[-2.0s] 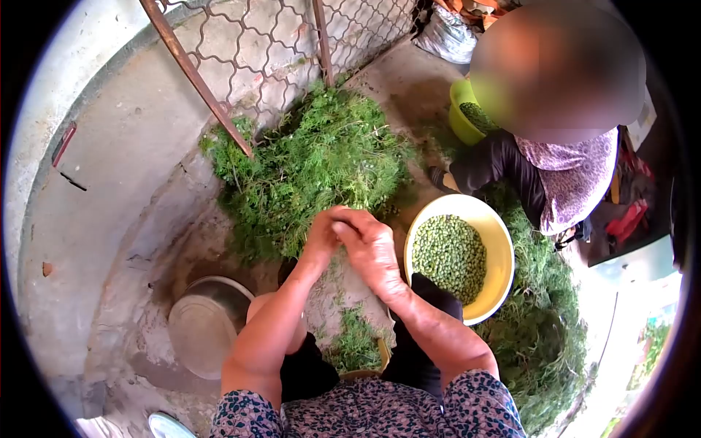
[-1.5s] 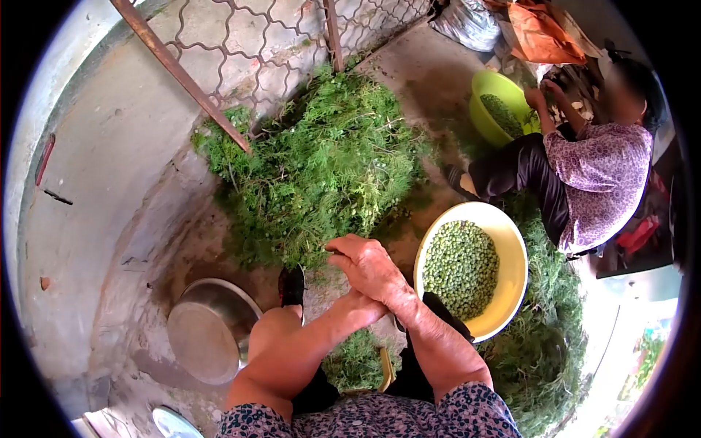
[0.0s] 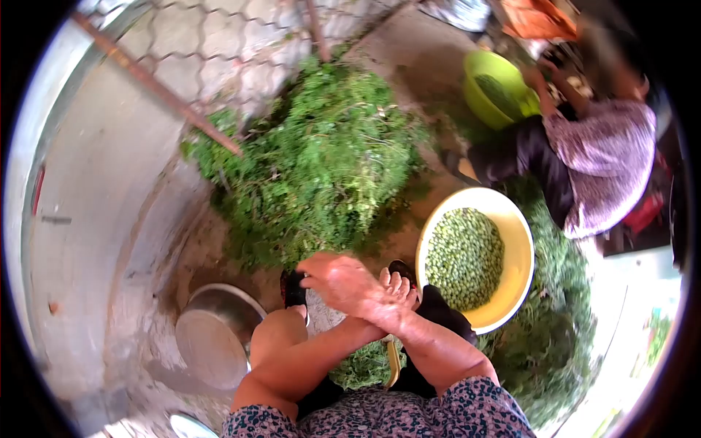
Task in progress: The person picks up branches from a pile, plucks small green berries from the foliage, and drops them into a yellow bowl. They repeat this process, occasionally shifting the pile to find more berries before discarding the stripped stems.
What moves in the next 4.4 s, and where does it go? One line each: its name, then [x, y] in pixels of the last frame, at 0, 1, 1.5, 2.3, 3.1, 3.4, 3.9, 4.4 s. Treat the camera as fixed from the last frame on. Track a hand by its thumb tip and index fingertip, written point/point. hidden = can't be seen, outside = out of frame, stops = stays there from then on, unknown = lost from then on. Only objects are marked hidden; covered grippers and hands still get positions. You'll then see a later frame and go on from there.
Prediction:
left hand: [403, 305]/[407, 288] [413, 317]/[414, 303] [421, 312]/[413, 304] [421, 332]/[421, 296] stops
right hand: [307, 282]/[304, 267] [300, 310]/[292, 295] [302, 307]/[297, 298] [304, 304]/[302, 294] [304, 309]/[299, 295] stops

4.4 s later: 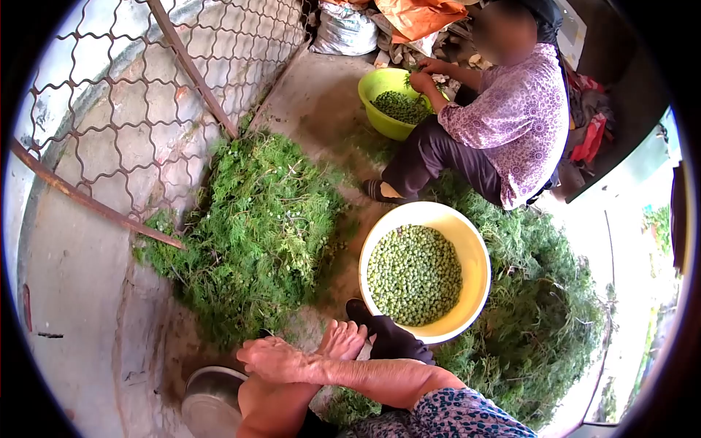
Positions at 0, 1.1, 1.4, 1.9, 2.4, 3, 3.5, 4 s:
left hand: [370, 362]/[362, 326] [368, 360]/[360, 327] [364, 354]/[357, 332] [364, 358]/[357, 332] [338, 344]/[338, 335] [304, 366]/[304, 353] [271, 358]/[263, 348] [267, 358]/[256, 346]
right hand: [253, 370]/[248, 363] [251, 370]/[248, 364] [256, 371]/[248, 365] [249, 369]/[249, 366] [262, 361]/[256, 350] [299, 321]/[298, 317] [260, 302]/[258, 299] [258, 312]/[248, 305]

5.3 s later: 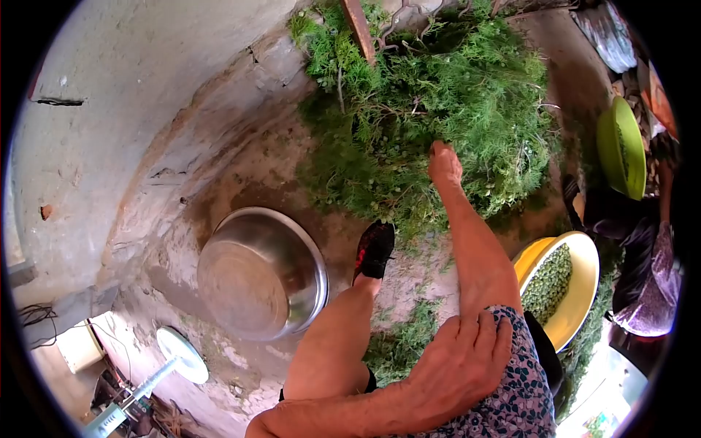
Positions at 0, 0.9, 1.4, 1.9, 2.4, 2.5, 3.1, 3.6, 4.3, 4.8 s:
cypress branch with green berries: hidden hidden hidden hidden hidden hidden [480, 185] [497, 173] [436, 235] [558, 232]
pile of leafy cypress branches: [427, 120] [431, 125] [431, 130] [432, 129] [433, 131] [436, 130] [476, 132] stops
left hand: [486, 355]/[497, 320] [497, 356]/[511, 324] [498, 360]/[516, 332] [500, 350]/[514, 321] [503, 348]/[519, 314] [502, 353]/[520, 318] [509, 347]/[526, 319] [513, 339]/[528, 314] [477, 232]/[486, 202] [572, 247]/[565, 213]
right hand: [430, 162]/[436, 143] [443, 180]/[447, 166] [445, 215]/[449, 196] [488, 97]/[491, 89] [473, 140]/[473, 121] [471, 156]/[471, 135] [470, 210]/[478, 195] [529, 198]/[524, 209] [505, 330]/[517, 315] [599, 303]/[597, 284]

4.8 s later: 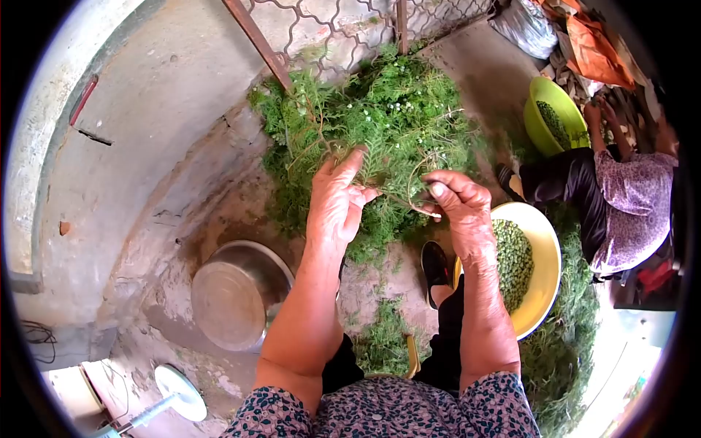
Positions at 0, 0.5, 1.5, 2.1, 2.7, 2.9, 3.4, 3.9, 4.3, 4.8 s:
cypress branch with green berries: [345, 148] [360, 147] [394, 161] [392, 164] [416, 171] [421, 174] [431, 170] [408, 183] [408, 192] [419, 191]
left hand: [359, 151]/[360, 143] [390, 163]/[386, 159] [405, 173]/[405, 178] [413, 178]/[412, 179] [436, 215]/[431, 211] [432, 226]/[428, 217] [403, 165]/[390, 144] [393, 158]/[395, 158] [416, 175]/[417, 176] [441, 191]/[439, 188]
right hand: [433, 186]/[428, 178] [432, 205]/[434, 187] [466, 178]/[456, 174] [449, 195]/[440, 189] [445, 184]/[438, 183] [445, 184]/[441, 188] [443, 184]/[441, 188] [419, 200]/[416, 201] [440, 174]/[435, 166] [472, 163]/[462, 162]

